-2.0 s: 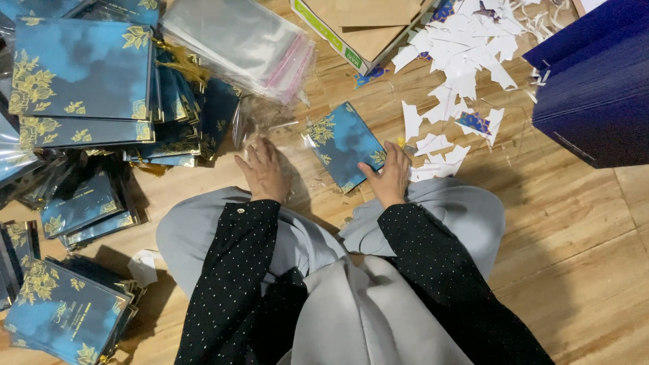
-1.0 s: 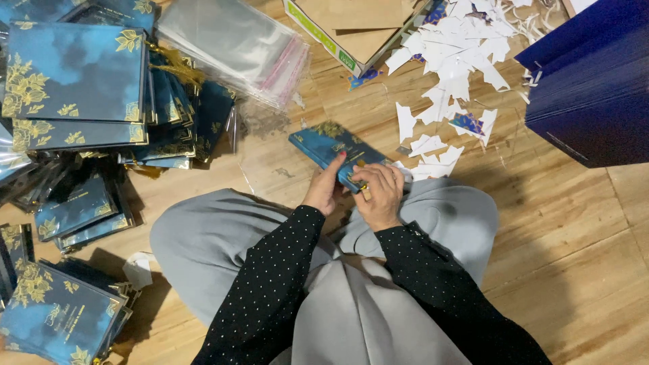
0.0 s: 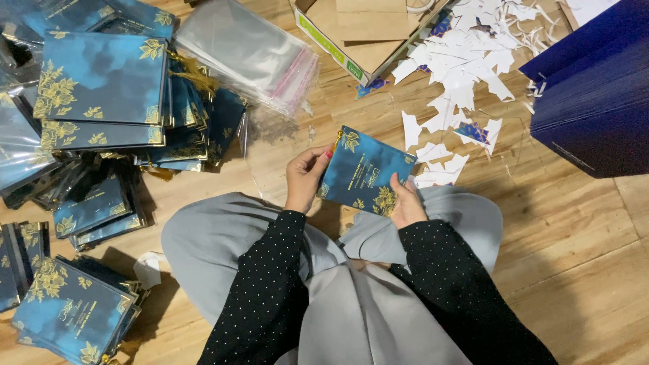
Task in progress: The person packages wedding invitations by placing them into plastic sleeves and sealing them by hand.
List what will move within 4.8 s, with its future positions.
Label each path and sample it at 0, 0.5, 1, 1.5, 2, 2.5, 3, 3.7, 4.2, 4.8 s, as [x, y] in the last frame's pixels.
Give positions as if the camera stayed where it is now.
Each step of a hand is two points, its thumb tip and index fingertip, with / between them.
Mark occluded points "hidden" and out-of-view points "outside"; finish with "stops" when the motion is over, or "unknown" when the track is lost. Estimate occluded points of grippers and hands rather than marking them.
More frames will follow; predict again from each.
blue and gold invitation booklet with tassel: [366, 172] [370, 169] [362, 184] [362, 178] [358, 182] [358, 179] [368, 171] [346, 184] [355, 198] [351, 195]
left hand: [329, 153]/[331, 145] [327, 159]/[328, 154] [326, 137]/[322, 136] [323, 152]/[335, 145] [334, 148]/[345, 131] [332, 144]/[316, 119] [329, 155]/[330, 145] [332, 163]/[335, 152] [345, 169]/[344, 162] [296, 188]/[286, 168]
right hand: [388, 168]/[394, 161] [399, 169]/[387, 167] [379, 167]/[388, 170] [384, 175]/[378, 171] [379, 178]/[378, 173] [380, 175]/[379, 170] [391, 170]/[383, 165] [362, 171]/[379, 152] [366, 162]/[365, 161] [357, 171]/[359, 150]

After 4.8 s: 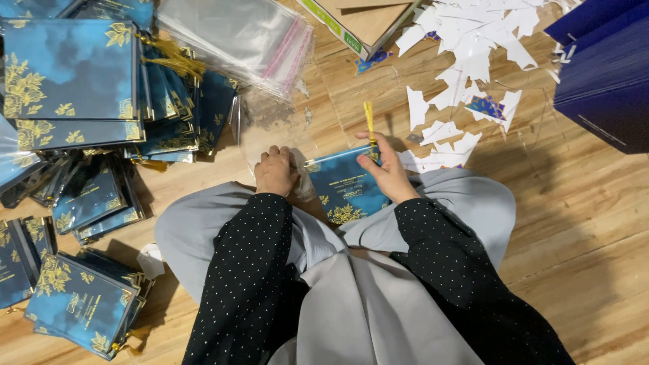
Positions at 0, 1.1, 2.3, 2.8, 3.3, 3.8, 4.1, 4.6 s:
blue and gold invitation booklet with tassel: [349, 186] [364, 159] [361, 199] [350, 209] [410, 144] [379, 176] [370, 186] [366, 182]
clear plastic sleeve: [279, 153] [272, 151] [277, 136] [279, 135] [285, 145] [285, 144] [285, 140] [281, 133]
left hand: [295, 176]/[285, 156] [325, 145]/[318, 142] [319, 180]/[303, 155] [310, 163]/[306, 163] [321, 196]/[311, 183] [311, 181]/[309, 180] [310, 175]/[309, 173] [312, 166]/[313, 160]
right hand: [355, 159]/[356, 137] [378, 157]/[385, 152] [368, 165]/[368, 163] [367, 175]/[368, 178] [431, 132]/[430, 137] [397, 149]/[400, 150] [389, 155]/[391, 155] [385, 155]/[391, 159]

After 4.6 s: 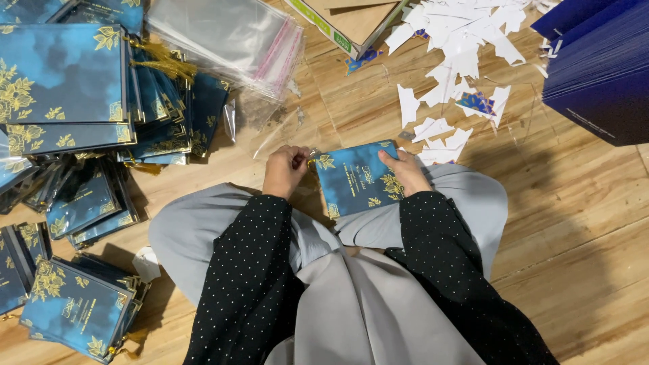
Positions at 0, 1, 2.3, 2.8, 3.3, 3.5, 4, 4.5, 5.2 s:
blue and gold invitation booklet with tassel: [360, 179] [358, 167] [350, 164] [345, 164] [342, 162] [338, 167] [335, 171] stops
clear plastic sleeve: [273, 132] [265, 129] [266, 128] [266, 127] [262, 130] [259, 133] [251, 141] [250, 141] [255, 152]
left hand: [305, 164]/[305, 159] [308, 164]/[310, 155] [300, 157]/[305, 145] [297, 158]/[302, 146] [293, 159]/[296, 144] [293, 158]/[295, 144] [284, 136]/[294, 117] [288, 134]/[285, 129] [285, 139]/[293, 140]
right hand: [378, 152]/[384, 156] [387, 153]/[390, 158] [383, 159]/[384, 157] [371, 160]/[377, 156] [371, 157]/[373, 155] [367, 161]/[368, 158] [363, 163]/[367, 160] stops

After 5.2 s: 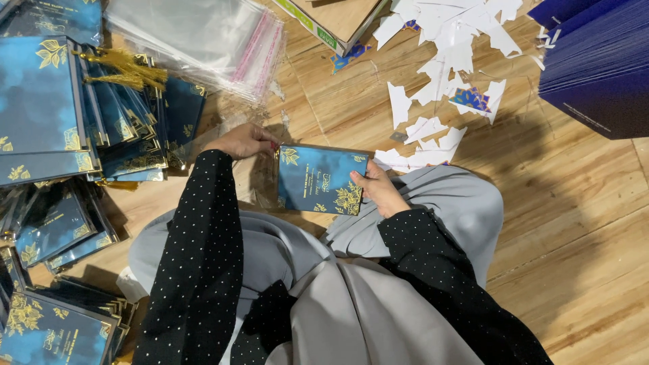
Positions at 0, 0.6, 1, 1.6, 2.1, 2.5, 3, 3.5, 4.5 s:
blue and gold invitation booklet with tassel: [322, 179] [323, 178] [322, 182] [323, 174] [327, 171] [327, 170] [327, 163] [328, 161] [327, 158]
clear plastic sleeve: [238, 164] [239, 164] [239, 165] [248, 147] [255, 128] [253, 127] [243, 130] stops
left hand: [270, 148]/[279, 147] [270, 138]/[281, 137] [283, 149]/[287, 146] [307, 146]/[308, 136] [305, 136]/[307, 133] [305, 131]/[309, 118] [283, 179]/[269, 176] [286, 161]/[277, 156] [264, 162]/[223, 167]
right hand: [354, 174]/[354, 165] [354, 172]/[353, 165] [353, 172]/[352, 163] [354, 169]/[354, 162] [356, 169]/[358, 163] [355, 165]/[358, 161] [355, 163]/[361, 169] stops

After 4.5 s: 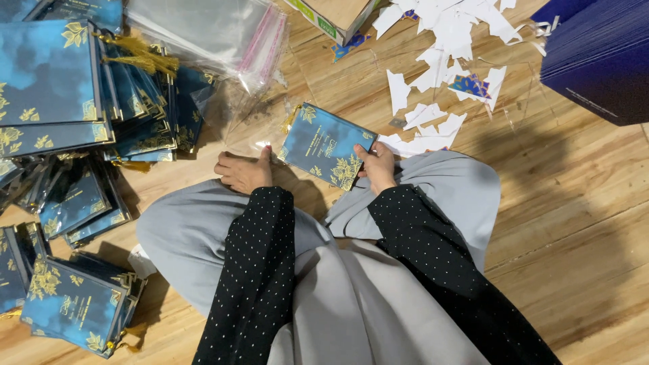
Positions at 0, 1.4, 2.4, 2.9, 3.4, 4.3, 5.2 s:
blue and gold invitation booklet with tassel: [328, 146] [331, 141] [327, 150] [336, 146] [344, 157] [339, 159] [328, 154]
left hand: [267, 150]/[228, 154] [249, 142]/[267, 134] [263, 137]/[281, 135] [270, 145]/[245, 133] [286, 149]/[281, 148] [281, 149]/[282, 147] [274, 153]/[275, 151]
right hand: [356, 147]/[362, 152] [362, 145]/[366, 145] [360, 147]/[363, 148] [372, 145]/[375, 144] [384, 141]/[388, 143] [373, 138]/[377, 143] [361, 149]/[363, 151]

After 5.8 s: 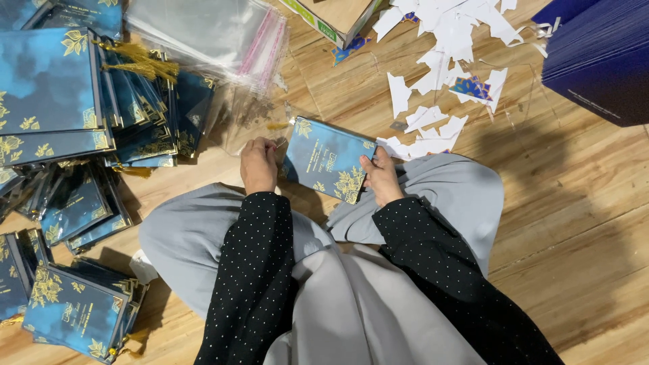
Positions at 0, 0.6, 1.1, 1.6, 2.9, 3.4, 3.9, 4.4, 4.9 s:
blue and gold invitation booklet with tassel: [329, 159] [333, 153] [333, 152] [330, 162] [324, 164] [326, 162] [328, 168] [326, 171] [326, 173]
clear plastic sleeve: [246, 119] [245, 119] [244, 116] [241, 120] [236, 125] [239, 115] [243, 124] [240, 128] [246, 137]
left hand: [272, 151]/[272, 150] [274, 149]/[271, 149] [274, 149]/[274, 148] [282, 151]/[280, 150] [291, 128]/[286, 127] [296, 116]/[292, 116] [300, 127]/[299, 125] [300, 130]/[297, 128] [291, 131]/[301, 129]
right hand: [362, 155]/[364, 149] [371, 151]/[369, 147] [367, 151]/[367, 148] [359, 160]/[363, 157] [353, 164]/[355, 163] [357, 162]/[359, 148] [359, 164]/[356, 147] [358, 168]/[356, 151] [355, 168]/[352, 149]

